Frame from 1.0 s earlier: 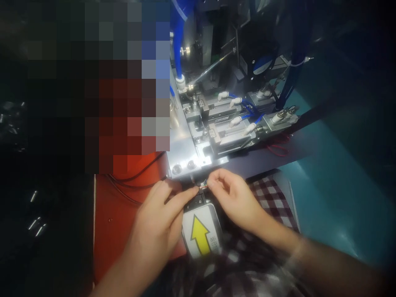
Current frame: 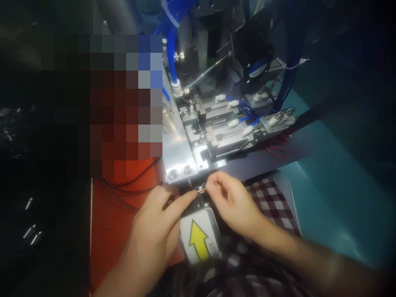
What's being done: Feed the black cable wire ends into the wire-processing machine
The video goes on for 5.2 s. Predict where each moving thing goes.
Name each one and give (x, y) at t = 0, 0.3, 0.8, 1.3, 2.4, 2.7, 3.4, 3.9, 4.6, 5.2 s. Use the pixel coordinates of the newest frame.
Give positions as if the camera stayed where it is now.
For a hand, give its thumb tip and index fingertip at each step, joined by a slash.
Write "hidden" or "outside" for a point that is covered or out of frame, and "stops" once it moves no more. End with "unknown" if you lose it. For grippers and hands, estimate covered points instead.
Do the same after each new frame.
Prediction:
left hand: (179, 205)/(196, 193) (180, 212)/(200, 191) (178, 205)/(198, 193) (176, 207)/(197, 193) (177, 211)/(198, 192) (180, 210)/(198, 193) (177, 207)/(198, 193) (180, 206)/(194, 196) (172, 213)/(199, 191) (178, 209)/(195, 198)
right hand: (208, 185)/(208, 192) (209, 184)/(209, 194) (211, 184)/(208, 186) (209, 186)/(207, 192) (208, 184)/(207, 191) (206, 180)/(206, 188) (206, 185)/(204, 191) (205, 179)/(209, 191) (206, 191)/(208, 197) (202, 186)/(213, 200)

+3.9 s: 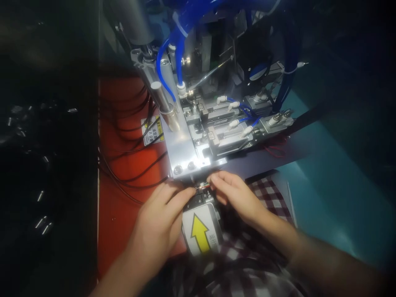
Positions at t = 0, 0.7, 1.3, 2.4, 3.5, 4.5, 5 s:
black cable with stripped wire ends: (197, 187) (202, 188) (197, 190) (171, 202) (160, 205) (159, 200) (154, 187)
left hand: (183, 200)/(196, 190) (175, 206)/(200, 186) (182, 202)/(197, 192) (147, 216)/(162, 204) (120, 224)/(148, 210) (118, 217)/(149, 204) (116, 201)/(145, 190)
right hand: (207, 175)/(210, 187) (207, 186)/(210, 192) (204, 181)/(214, 194) (205, 184)/(212, 194) (222, 184)/(224, 196) (246, 227)/(248, 239) (237, 235)/(243, 247)

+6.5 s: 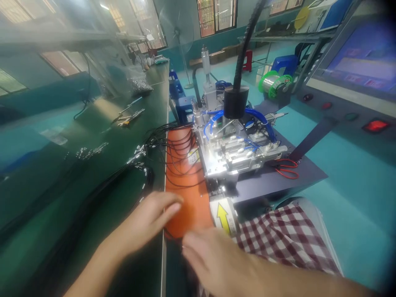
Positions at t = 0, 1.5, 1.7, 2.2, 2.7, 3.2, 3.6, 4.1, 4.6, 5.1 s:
black cable with stripped wire ends: (176, 239) (214, 210) (215, 206) (216, 202) (217, 201) (216, 200) (218, 200) (218, 201) (217, 203) (213, 200)
left hand: (178, 207)/(186, 201) (222, 216)/(223, 221) (218, 206)/(219, 212) (220, 207)/(221, 207) (219, 207)/(221, 209) (218, 206)/(221, 205) (221, 206)/(222, 205) (221, 206)/(222, 203) (222, 206)/(221, 209) (219, 202)/(216, 207)
right hand: (190, 249)/(195, 260) (224, 206)/(218, 212) (229, 200)/(222, 200) (229, 203)/(218, 202) (232, 205)/(221, 202) (231, 205)/(220, 201) (230, 202)/(226, 201) (223, 199)/(224, 204) (220, 200)/(222, 204) (227, 208)/(219, 200)

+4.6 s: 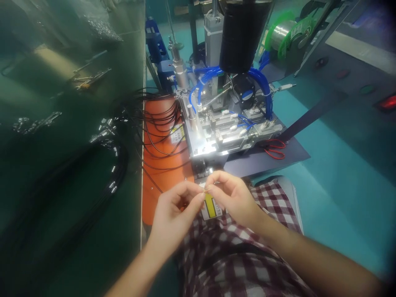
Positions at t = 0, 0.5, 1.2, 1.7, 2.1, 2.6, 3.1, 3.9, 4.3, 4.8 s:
left hand: (208, 195)/(206, 197) (205, 191)/(201, 195) (203, 190)/(203, 190) (203, 189)/(202, 194) (205, 192)/(203, 196) (204, 191)/(202, 196) (205, 191)/(204, 194) (206, 192)/(204, 196) (206, 191)/(205, 195) (207, 196)/(206, 200)
right hand: (206, 187)/(208, 191) (213, 196)/(204, 188) (206, 189)/(209, 197) (210, 188)/(210, 191) (212, 189)/(210, 195) (215, 189)/(211, 194) (212, 191)/(212, 196) (205, 191)/(207, 192) (208, 191)/(208, 190) (208, 191)/(210, 197)

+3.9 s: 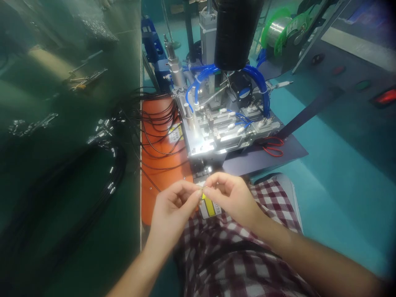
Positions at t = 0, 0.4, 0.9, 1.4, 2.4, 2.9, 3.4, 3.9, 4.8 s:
right hand: (203, 190)/(205, 191) (206, 190)/(206, 189) (206, 190)/(208, 196) (205, 186)/(205, 191) (203, 193)/(205, 195) (206, 187)/(207, 191) (209, 192)/(210, 199) (209, 186)/(210, 191) (204, 192)/(206, 194)

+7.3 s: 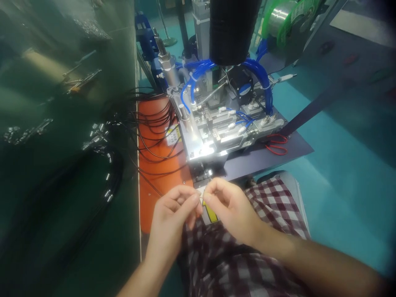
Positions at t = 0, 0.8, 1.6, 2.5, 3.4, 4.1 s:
black cable with stripped wire ends: (199, 195) (207, 178) (205, 177) (204, 179) (204, 184) (202, 181)
left hand: (199, 193)/(198, 201) (208, 174)/(208, 177) (206, 173)/(203, 181) (206, 178)/(202, 184) (207, 183)/(202, 189) (202, 178)/(200, 186)
right hand: (205, 195)/(209, 203) (212, 175)/(214, 183) (209, 174)/(212, 182) (208, 178)/(208, 181) (210, 179)/(209, 182) (207, 184)/(208, 186)

